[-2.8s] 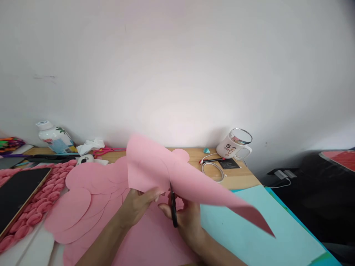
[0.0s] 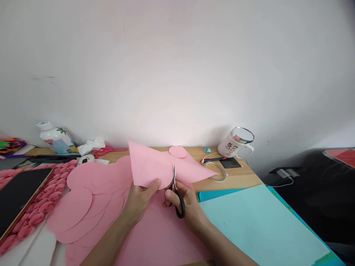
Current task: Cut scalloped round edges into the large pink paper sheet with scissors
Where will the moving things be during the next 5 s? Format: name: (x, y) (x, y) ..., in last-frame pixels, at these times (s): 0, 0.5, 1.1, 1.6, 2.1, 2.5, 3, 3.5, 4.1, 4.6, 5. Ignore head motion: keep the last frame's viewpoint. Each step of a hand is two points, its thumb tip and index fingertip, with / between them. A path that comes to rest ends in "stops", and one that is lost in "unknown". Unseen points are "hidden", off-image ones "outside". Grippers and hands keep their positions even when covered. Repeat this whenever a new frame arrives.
left hand: (162, 179)/(159, 178) (161, 180)/(159, 178) (160, 179)/(156, 181) (160, 178)/(158, 177) (160, 179)/(159, 176) (158, 181)/(158, 179) (157, 180)/(155, 175) (157, 178)/(158, 179) (158, 177)/(152, 170) (158, 178)/(153, 170) (157, 181)/(155, 182)

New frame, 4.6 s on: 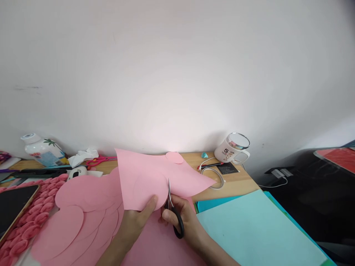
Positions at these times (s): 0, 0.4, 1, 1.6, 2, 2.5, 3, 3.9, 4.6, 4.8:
large pink paper sheet: (158, 178) (158, 178) (163, 179) (166, 180) (167, 180) (167, 180) (166, 179) (168, 177) (171, 181) (171, 181)
left hand: (155, 193)/(150, 182) (155, 195)/(153, 196) (161, 199)/(160, 197) (160, 198)/(160, 195) (162, 199)/(162, 201) (163, 199)/(161, 194) (162, 199)/(162, 196) (159, 197)/(156, 202) (161, 198)/(156, 201) (160, 198)/(156, 199)
right hand: (163, 214)/(163, 215) (162, 212)/(165, 219) (164, 220)/(163, 214) (163, 225)/(165, 216) (164, 227)/(164, 216) (161, 223)/(166, 216) (164, 219)/(162, 215) (160, 221)/(164, 218) stops

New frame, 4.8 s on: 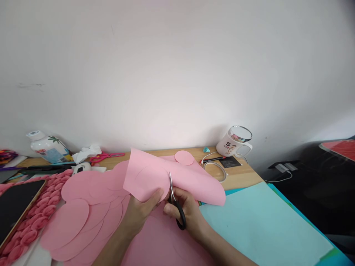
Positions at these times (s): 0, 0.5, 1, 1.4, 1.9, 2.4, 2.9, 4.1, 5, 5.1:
large pink paper sheet: (173, 173) (175, 176) (190, 167) (190, 168) (189, 168) (188, 168) (189, 168) (193, 168) stops
black-handled scissors: (174, 200) (176, 208) (174, 200) stops

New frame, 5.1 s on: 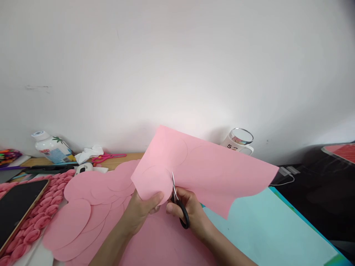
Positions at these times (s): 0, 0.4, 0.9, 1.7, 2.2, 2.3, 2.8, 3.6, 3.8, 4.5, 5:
large pink paper sheet: (196, 170) (193, 167) (184, 177) (186, 173) (186, 173) (186, 173) (186, 173) (186, 174) (186, 175) (188, 177) (188, 178)
left hand: (164, 193)/(162, 187) (162, 189)/(161, 185) (166, 190)/(160, 201) (164, 192)/(160, 193) (162, 189)/(159, 190) (163, 189)/(160, 187) (163, 192)/(163, 183) (161, 191)/(161, 184) (160, 190)/(158, 190) (165, 194)/(157, 205) (164, 193)/(157, 199)

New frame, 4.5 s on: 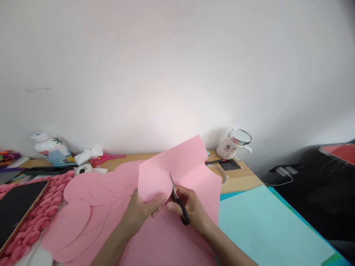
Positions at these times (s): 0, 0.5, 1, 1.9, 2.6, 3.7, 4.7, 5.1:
large pink paper sheet: (187, 177) (187, 178) (187, 179) (188, 180) (191, 184) (192, 185) (193, 188) (193, 188)
left hand: (165, 194)/(157, 206) (164, 194)/(157, 200) (162, 193)/(156, 200) (164, 189)/(160, 203) (165, 195)/(159, 206) (161, 193)/(152, 204) (168, 195)/(163, 200) (166, 195)/(161, 195)
right hand: (167, 209)/(170, 203) (168, 209)/(171, 205) (166, 205)/(174, 208) (166, 206)/(171, 210) (168, 211)/(171, 204) stops

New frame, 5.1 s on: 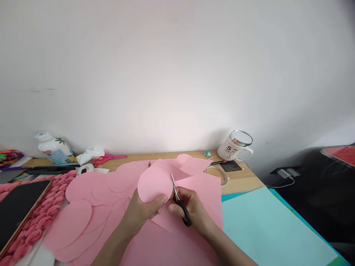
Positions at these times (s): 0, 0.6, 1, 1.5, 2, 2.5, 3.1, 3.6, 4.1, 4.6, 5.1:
left hand: (168, 196)/(162, 195) (165, 194)/(159, 196) (164, 193)/(158, 194) (162, 189)/(159, 204) (166, 196)/(164, 198) (165, 194)/(159, 199) (164, 194)/(149, 206) (164, 188)/(151, 206) (167, 194)/(158, 208) (167, 195)/(160, 205) (168, 195)/(160, 212)

